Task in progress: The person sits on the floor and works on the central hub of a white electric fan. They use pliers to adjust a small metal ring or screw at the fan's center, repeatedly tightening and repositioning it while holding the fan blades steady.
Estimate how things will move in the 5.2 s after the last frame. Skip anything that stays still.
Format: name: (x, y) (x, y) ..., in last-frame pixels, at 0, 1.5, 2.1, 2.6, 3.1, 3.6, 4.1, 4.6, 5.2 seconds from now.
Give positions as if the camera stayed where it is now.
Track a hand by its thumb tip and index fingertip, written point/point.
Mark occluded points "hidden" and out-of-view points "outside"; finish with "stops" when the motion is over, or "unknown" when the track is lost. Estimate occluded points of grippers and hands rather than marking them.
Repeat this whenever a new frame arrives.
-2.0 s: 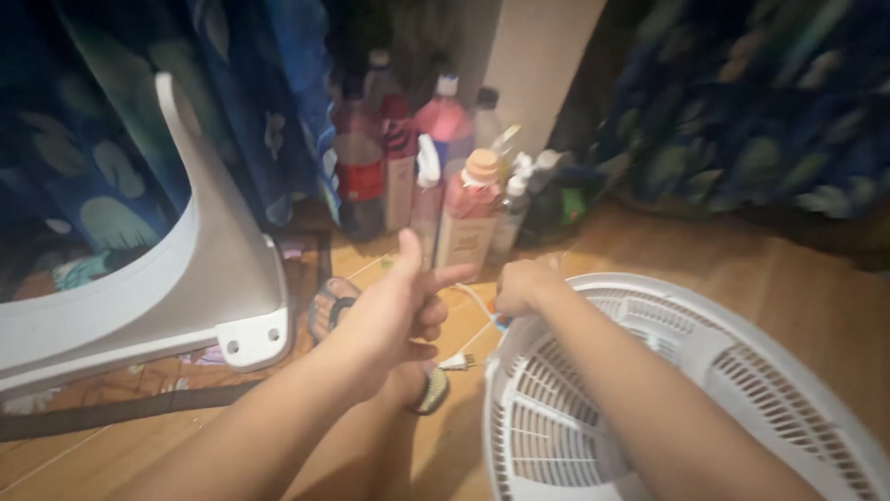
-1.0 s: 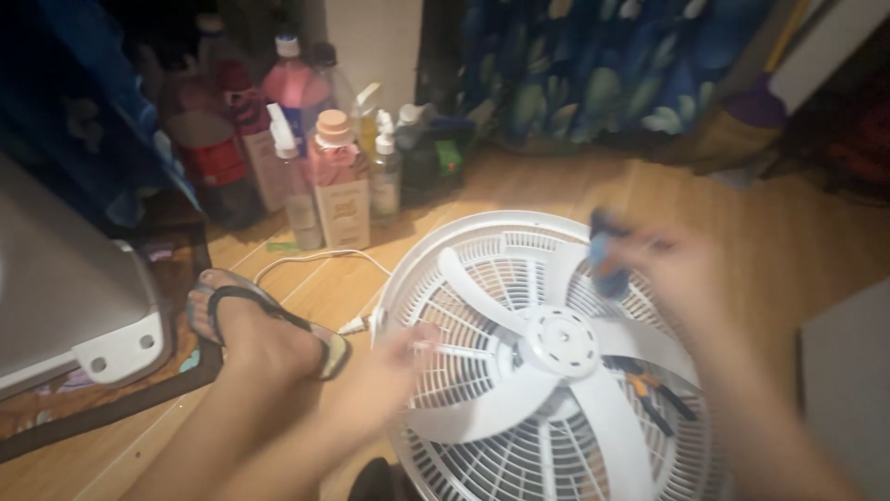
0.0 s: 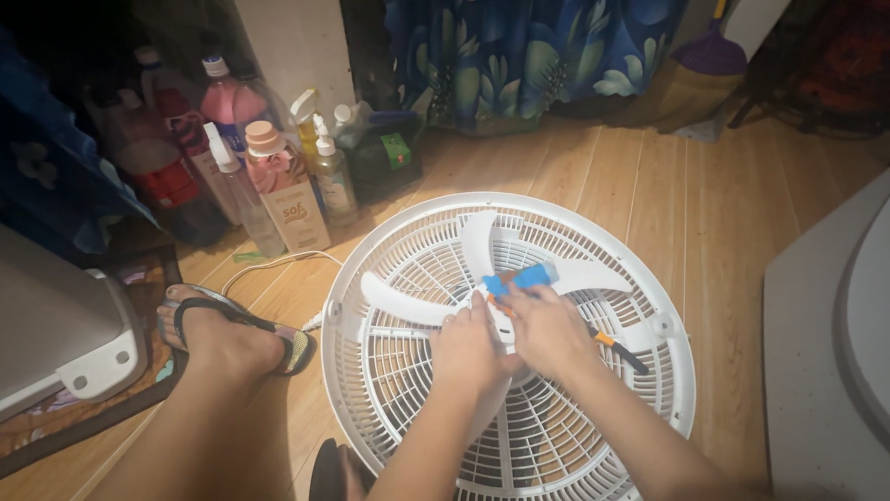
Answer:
blue patterned cloth: (519, 283) (561, 320) (513, 345) (366, 353) (316, 423) (287, 425) stops
small metal nut: hidden hidden hidden hidden hidden (516, 373) (523, 370) (521, 302) hidden
left hand: (523, 366)/(471, 294) (507, 378)/(474, 290) (518, 367)/(481, 288) (339, 381)/(323, 368) (319, 372)/(289, 349) (463, 335)/(522, 349) (466, 329)/(522, 341) (507, 338)/(471, 293) (526, 335)/(475, 280)
right hand: (503, 324)/(503, 295) (558, 305)/(554, 275) (513, 325)/(511, 326) (406, 336)/(390, 347) (515, 321)/(486, 318) (538, 382)/(521, 354) (530, 376)/(515, 356) (528, 313)/(519, 300) (524, 314)/(512, 308)

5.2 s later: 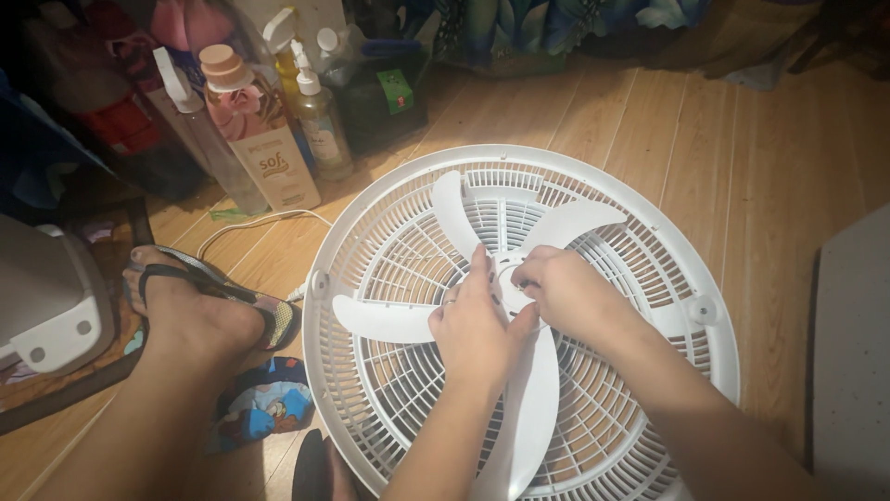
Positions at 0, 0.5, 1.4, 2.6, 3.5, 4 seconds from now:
right hand: (531, 292)/(517, 283) (530, 290)/(516, 284) (511, 298)/(527, 285) (522, 291)/(518, 276) stops

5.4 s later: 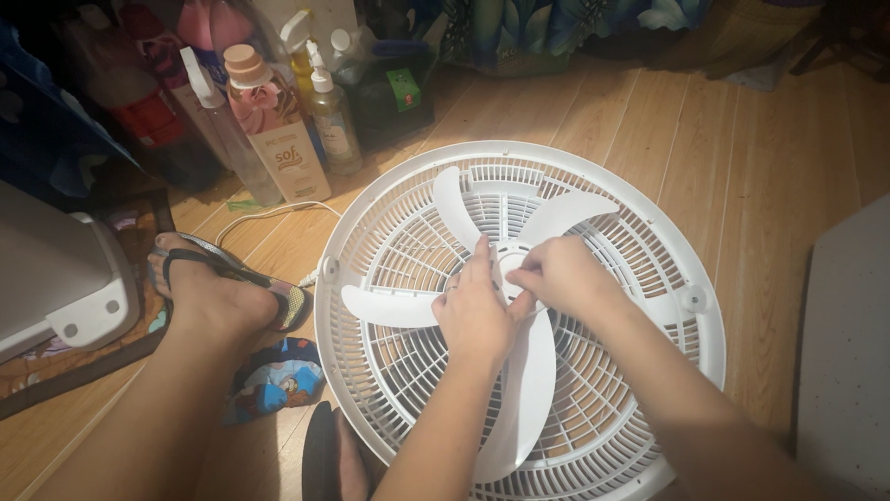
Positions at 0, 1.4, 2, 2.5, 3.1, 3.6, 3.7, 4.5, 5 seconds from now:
white five-blade fan rotor: (516, 278) (518, 262) (514, 257) stops
left hand: (532, 300)/(480, 238) (501, 260)/(501, 224) (508, 261)/(498, 226) (507, 264)/(501, 225) (508, 268)/(500, 227) stops
right hand: (512, 277)/(526, 275) (529, 276)/(526, 263) stops

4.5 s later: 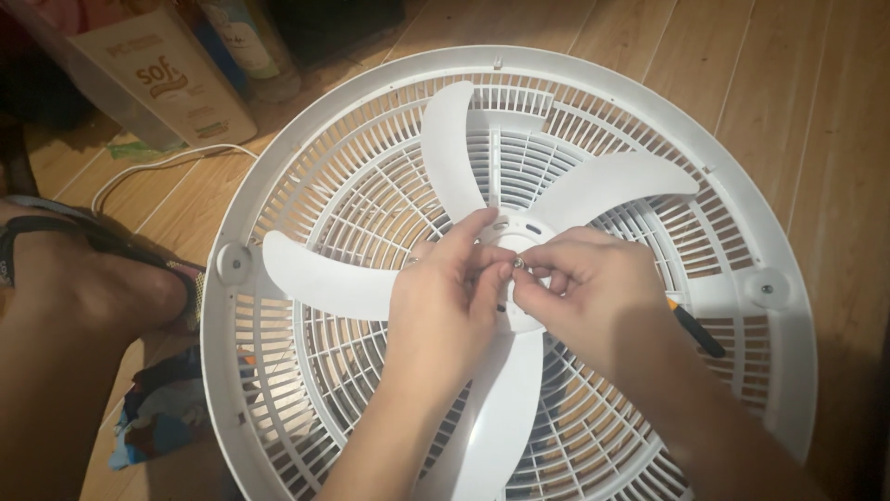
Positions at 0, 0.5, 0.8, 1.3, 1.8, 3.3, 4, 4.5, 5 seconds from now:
left hand: (497, 270)/(494, 212) (498, 269)/(494, 222) (495, 267)/(491, 215) (497, 266)/(495, 219) (498, 268)/(489, 215) (494, 272)/(488, 215) (499, 266)/(476, 215) (504, 271)/(487, 230) (487, 276)/(491, 226)

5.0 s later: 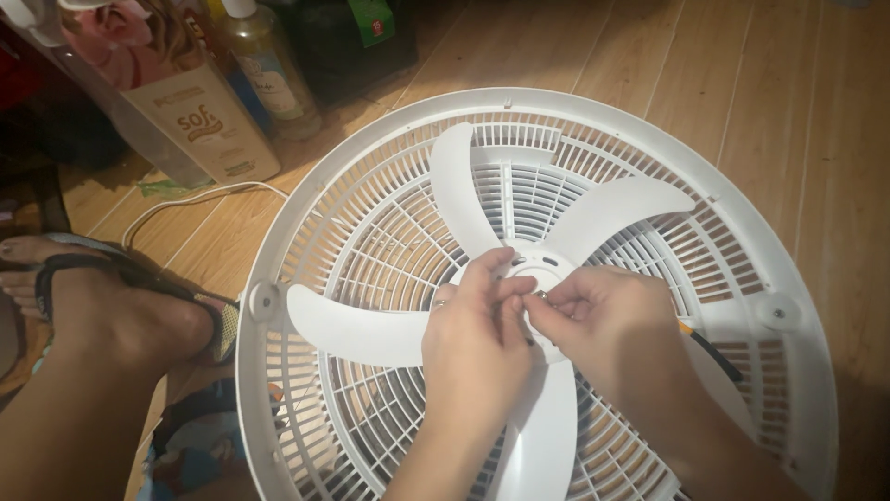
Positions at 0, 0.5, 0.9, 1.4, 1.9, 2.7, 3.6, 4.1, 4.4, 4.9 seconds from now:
left hand: (510, 305)/(512, 258) (511, 305)/(513, 258) (510, 302)/(510, 255) (525, 298)/(513, 254) (528, 306)/(519, 250) (516, 302)/(502, 246) (512, 299)/(497, 250) (514, 302)/(504, 253) (513, 307)/(484, 236) (541, 350)/(489, 222)
right hand: (531, 310)/(550, 300) (539, 310)/(536, 282) (549, 307)/(548, 287) (554, 309)/(551, 293) (555, 312)/(550, 291) (541, 314)/(532, 286) (544, 311)/(538, 288) (546, 309)/(535, 284) (538, 308)/(537, 284) (536, 303)/(563, 301)

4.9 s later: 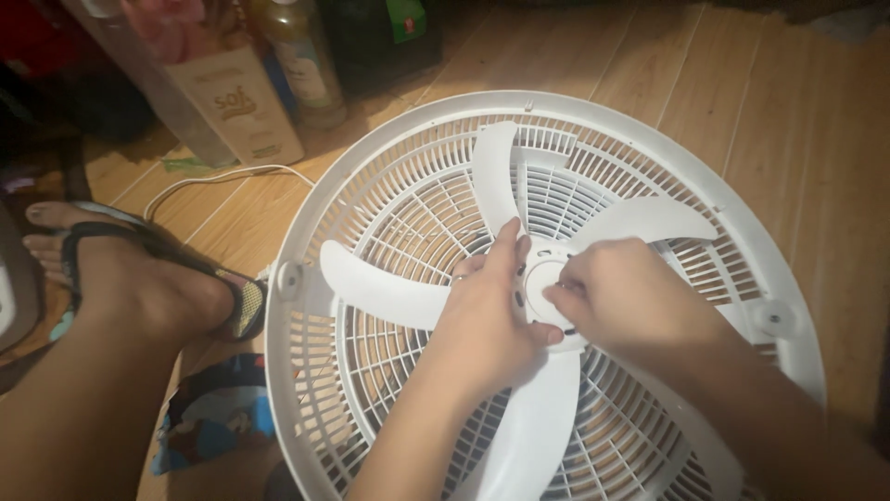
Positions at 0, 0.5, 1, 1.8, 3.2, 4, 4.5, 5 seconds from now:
white five-blade fan rotor: (551, 291) (547, 302) (542, 305) (537, 309) (523, 305) stops
left hand: (554, 343)/(510, 220) (552, 352)/(494, 232) (547, 353)/(491, 234) (551, 357)/(536, 284) (573, 356)/(469, 267) (569, 361)/(468, 265) (568, 357)/(469, 264) (561, 354)/(471, 264)
right hand: (550, 299)/(575, 299) (561, 279)/(562, 264) (559, 313)/(541, 294) (569, 310)/(564, 294) (552, 302)/(544, 290) (534, 281)/(530, 265) (549, 307)/(533, 292) (547, 298)/(539, 291)

